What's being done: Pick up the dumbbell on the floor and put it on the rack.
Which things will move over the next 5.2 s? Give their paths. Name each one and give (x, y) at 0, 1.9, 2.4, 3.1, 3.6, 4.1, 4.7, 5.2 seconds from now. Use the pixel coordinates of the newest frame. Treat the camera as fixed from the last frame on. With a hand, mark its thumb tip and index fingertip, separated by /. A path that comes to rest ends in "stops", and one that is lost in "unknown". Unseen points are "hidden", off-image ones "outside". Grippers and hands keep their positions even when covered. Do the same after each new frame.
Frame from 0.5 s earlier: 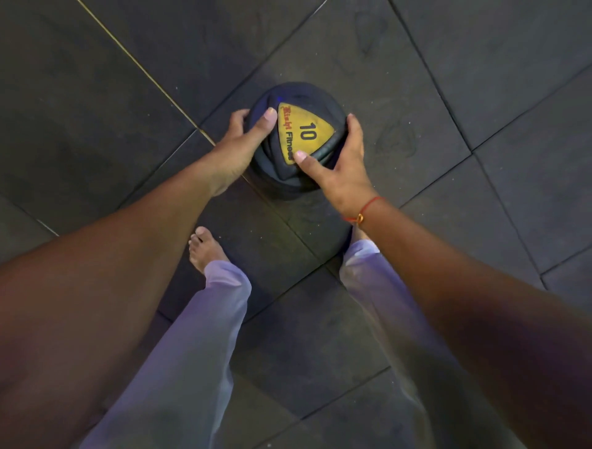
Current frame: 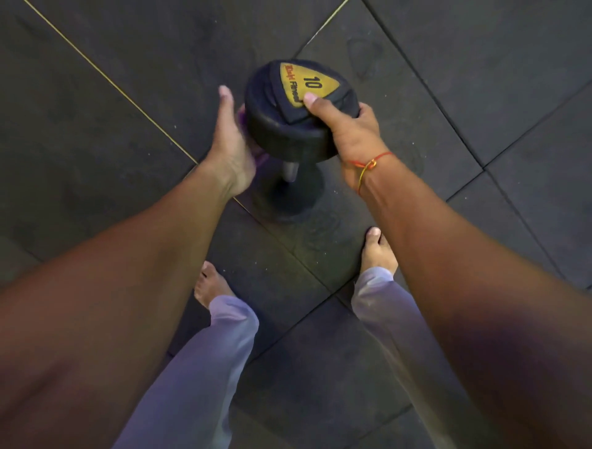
black 10 kg dumbbell: (294, 153) (181, 264) hidden hidden hidden hidden hidden outside
left hand: (229, 93)/(274, 102) (23, 441)/(68, 321) unknown
right hand: (303, 102)/(328, 103) (90, 425)/(131, 372) unknown

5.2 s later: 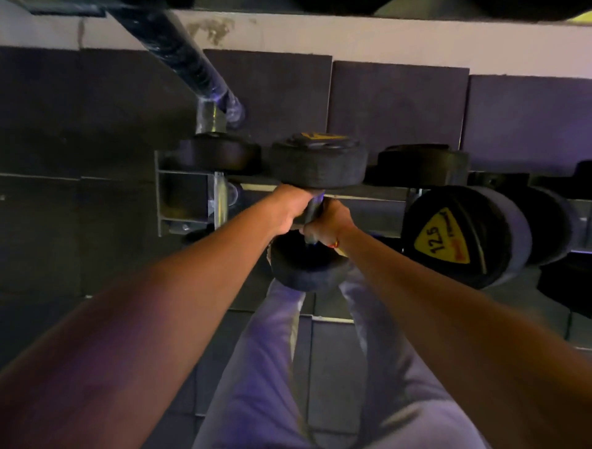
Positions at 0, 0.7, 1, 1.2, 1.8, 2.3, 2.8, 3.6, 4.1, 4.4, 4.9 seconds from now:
black 12.5 kg dumbbell: (495, 231) (495, 231) (495, 231) (495, 231) (495, 231) (498, 236) (464, 220) (451, 224) (468, 226) (478, 227) (495, 229)
left hand: (325, 188)/(324, 189) (324, 189)/(319, 188) (323, 190)/(314, 203) (322, 199)/(314, 210) (445, 337)/(403, 298) (583, 298)/(548, 314) (523, 239)/(498, 238) (509, 225)/(493, 224) unknown
right hand: (302, 232)/(311, 215) (313, 220)/(317, 211) (324, 209)/(330, 204) (337, 225)/(340, 201) (528, 327)/(538, 265) outside (521, 251)/(506, 208) (496, 234)/(486, 233) unknown

